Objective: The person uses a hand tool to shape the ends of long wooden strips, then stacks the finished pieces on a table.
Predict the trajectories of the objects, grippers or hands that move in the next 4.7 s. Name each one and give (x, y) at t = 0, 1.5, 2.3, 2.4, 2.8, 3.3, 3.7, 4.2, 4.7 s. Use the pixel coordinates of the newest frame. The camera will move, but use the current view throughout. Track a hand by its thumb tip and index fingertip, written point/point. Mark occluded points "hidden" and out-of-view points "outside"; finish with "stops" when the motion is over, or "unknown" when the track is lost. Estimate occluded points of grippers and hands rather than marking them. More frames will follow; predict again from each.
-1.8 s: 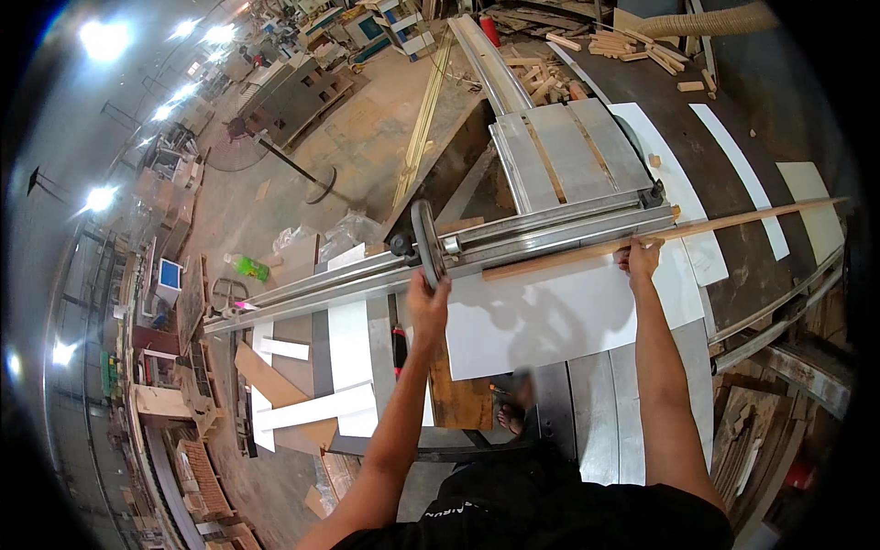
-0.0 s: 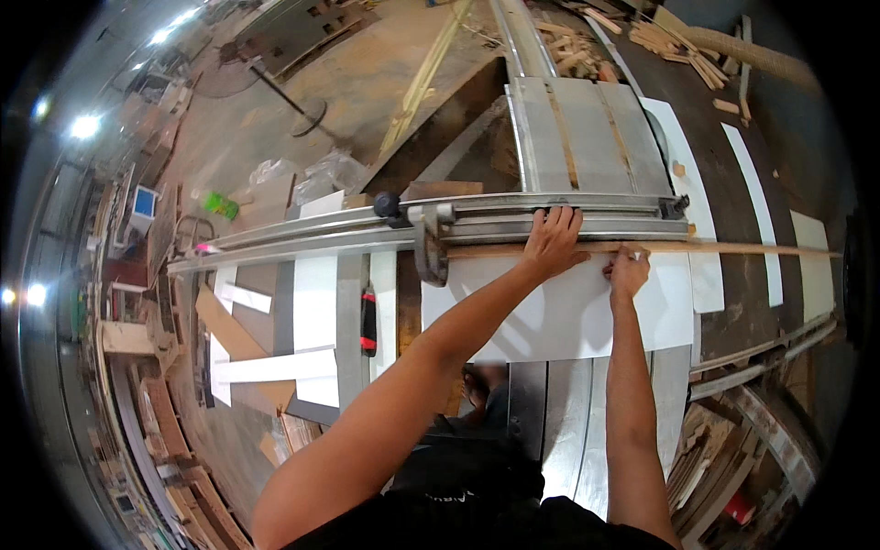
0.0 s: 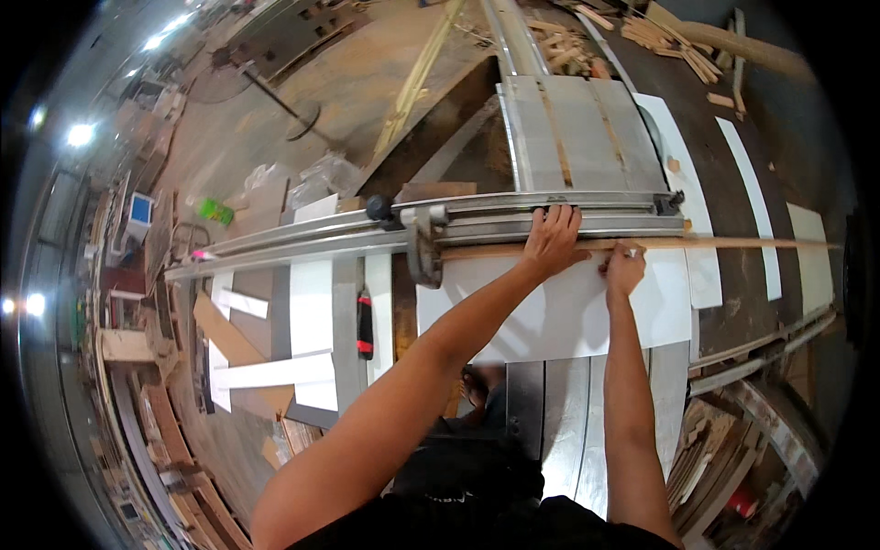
long wooden strip: (646, 245) (697, 247) (697, 246) (695, 246) (696, 246) (696, 248) (694, 247) (708, 245) (756, 264)
sliding saw table with metal fence: (512, 224) (573, 218) (577, 219) (577, 219) (579, 218) (580, 218) (579, 218) (582, 217) (576, 222)
left hand: (587, 259)/(576, 214) (631, 261)/(622, 216) stops
right hand: (623, 241)/(627, 247) (723, 258)/(729, 247) (723, 256)/(728, 244) (722, 256)/(728, 243) (722, 255)/(728, 242) (733, 257)/(735, 241) (738, 258)/(740, 241) (739, 259)/(740, 243) (747, 280)/(755, 260)

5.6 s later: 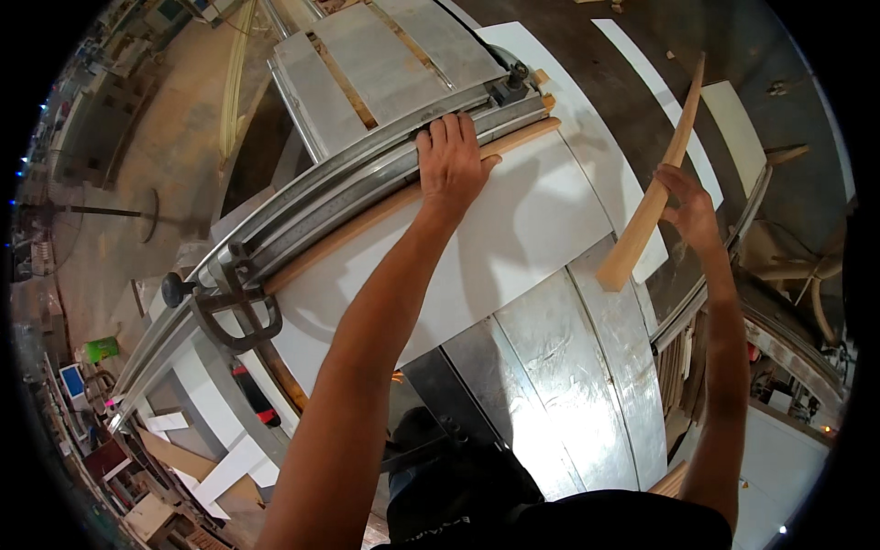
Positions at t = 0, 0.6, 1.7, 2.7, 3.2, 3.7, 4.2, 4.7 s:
long wooden strip: (663, 186) (662, 166) (496, 250) (444, 296) (445, 294) (444, 290) (456, 269) (450, 281)
short wooden strip: (410, 195) (398, 207) (445, 384) stops
red and black utility knife: (253, 393) (253, 393) (253, 393) (253, 393) (253, 393) (253, 393) (255, 384) (301, 412)
sliding saw table with metal fence: (382, 166) (369, 179) (352, 175) stops
left hand: (496, 161)/(465, 125) (478, 181)/(470, 140) (439, 381)/(437, 366) (306, 379)/(306, 375) (310, 381)/(310, 375) (311, 380)/(311, 375) (296, 389)/(272, 384) (342, 425)/(326, 414)
right hand: (657, 210)/(658, 174) (657, 215)/(655, 174) (416, 305)/(429, 262) (384, 318)/(398, 279) (390, 318)/(401, 279) (392, 318)/(399, 282) (404, 312)/(407, 273) (373, 418)/(368, 385)

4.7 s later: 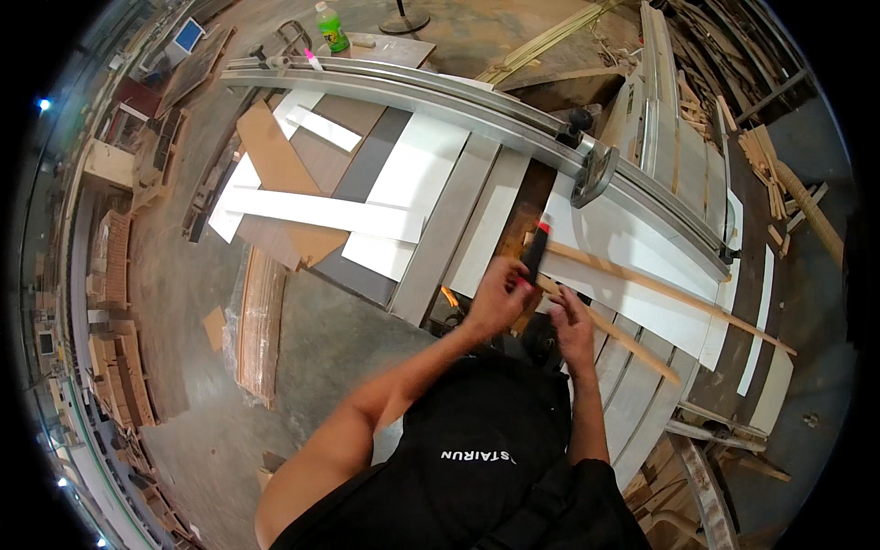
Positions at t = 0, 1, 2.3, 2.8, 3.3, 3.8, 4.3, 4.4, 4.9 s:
long wooden strip: (665, 290) (665, 290) (682, 328) (707, 429) (736, 495) (732, 490) (725, 488) (720, 485) (720, 482)
red and black utility knife: (536, 250) (571, 256) (578, 442) (590, 512) outside outside outside outside hidden
left hand: (525, 288)/(523, 272) (586, 258)/(581, 255) (585, 341)/(597, 308) outside outside outside outside outside outside
right hand: (554, 305)/(564, 287) (565, 295)/(559, 284) (563, 433)/(561, 426) (577, 498)/(595, 495) outside outside outside outside outside

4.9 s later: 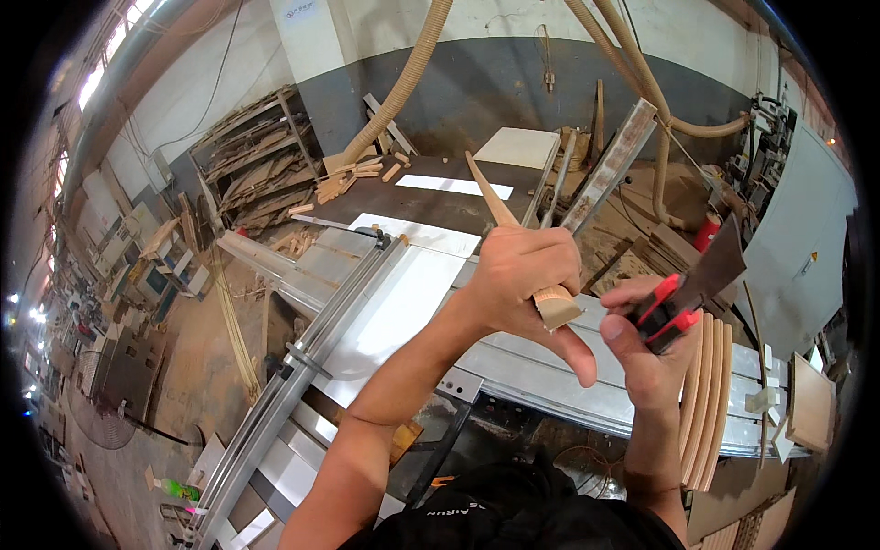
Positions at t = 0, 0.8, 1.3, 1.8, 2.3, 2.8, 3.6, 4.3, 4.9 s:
long wooden strip: (510, 227) (471, 231) (421, 277) (407, 297) (404, 306) (404, 306) (415, 260) (422, 286) (426, 307)
red and black utility knife: (671, 305) (623, 288) (539, 291) (501, 363) (413, 402) (330, 450) stops
left hand: (590, 379)/(557, 291) (533, 376)/(482, 313) (414, 389)/(386, 377) (343, 422)/(350, 420) (397, 412)/(397, 406) (340, 442)/(330, 447) (397, 389)/(367, 380) (390, 328)/(359, 312) (387, 321)/(355, 306)
right hand: (599, 323)/(612, 301) (581, 307)/(587, 304) (525, 303)/(525, 299) (494, 370)/(496, 374) (430, 423)/(415, 399) (418, 439)/(409, 425) (436, 319)/(434, 307) (446, 235)/(440, 223) (459, 217)/(453, 210)

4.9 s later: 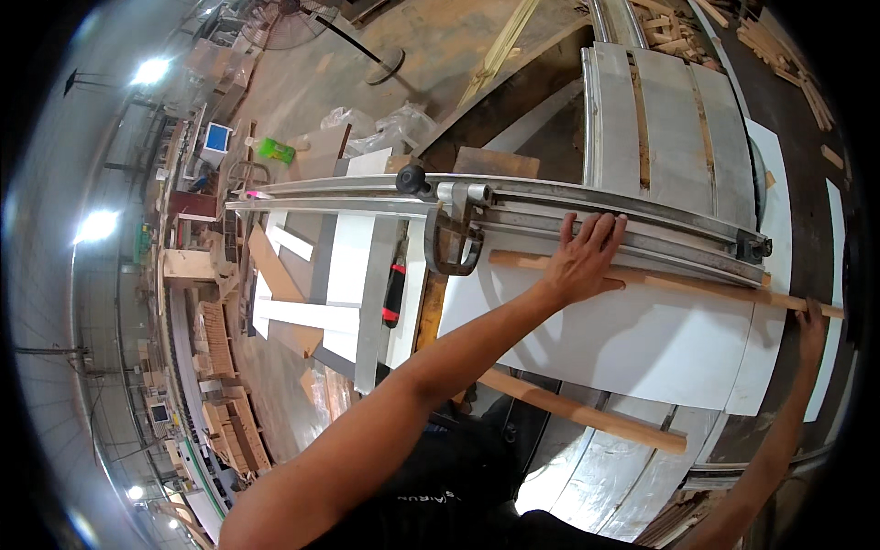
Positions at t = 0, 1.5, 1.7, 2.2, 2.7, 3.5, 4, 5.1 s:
long wooden strip: (681, 283) (686, 277) (690, 277) (735, 293) (740, 292) (742, 290) (742, 289) (802, 362)
sliding saw table with metal fence: (598, 220) (592, 218) (598, 218) (639, 226) (638, 228) (652, 233) stops
left hand: (619, 286)/(622, 223) (621, 270)/(622, 222) (649, 277)/(651, 226) (695, 293)/(698, 239) stops
right hand: (802, 314)/(811, 300) (790, 316)/(801, 302) (788, 317)/(799, 302) (783, 317)/(799, 304) (782, 318)/(798, 304) (799, 321)/(810, 306) (800, 322)/(811, 306) (787, 375)/(806, 352)

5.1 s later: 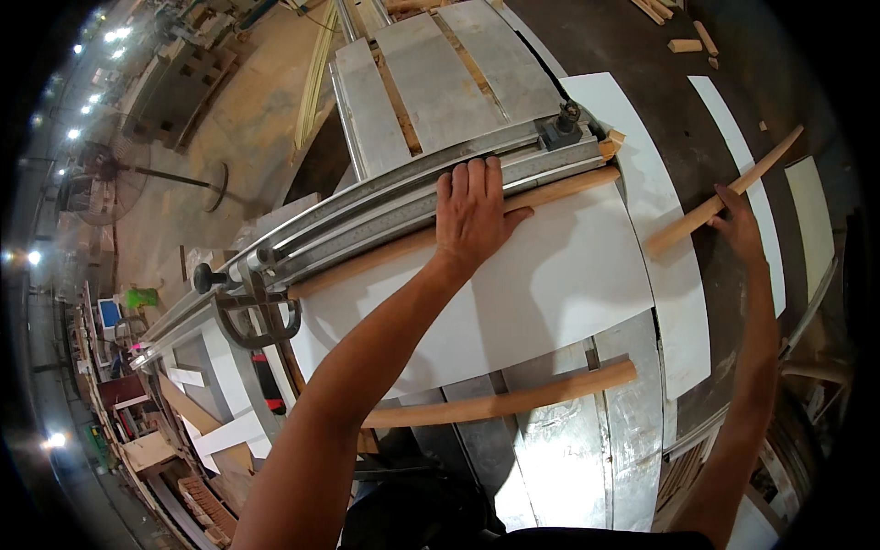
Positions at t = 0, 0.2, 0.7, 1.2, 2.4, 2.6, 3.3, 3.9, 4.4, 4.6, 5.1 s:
long wooden strip: (723, 199) (720, 219) (721, 239) (671, 223) (582, 196) (556, 194) (527, 206) (560, 193) stops
short wooden strip: (447, 231) (443, 230) (443, 231) (443, 235) (497, 392) stops
sliding saw table with metal fence: (417, 197) (412, 198) (405, 203) (389, 207) (387, 209) (382, 217) (384, 213) (414, 206) stops
left hand: (527, 217)/(492, 163) (526, 213)/(493, 160) (531, 210)/(499, 157) (500, 284)/(472, 224) (465, 246)/(436, 187) (452, 241)/(430, 190) (446, 239)/(439, 183) (530, 217)/(486, 166) stops
right hand: (713, 221)/(718, 186) (706, 248)/(709, 203) (701, 278)/(704, 243) (637, 264)/(647, 224) (693, 179)/(701, 157) (681, 164)/(687, 146) (674, 171)/(680, 150) (664, 175)/(672, 152) (679, 166)/(686, 143) stops

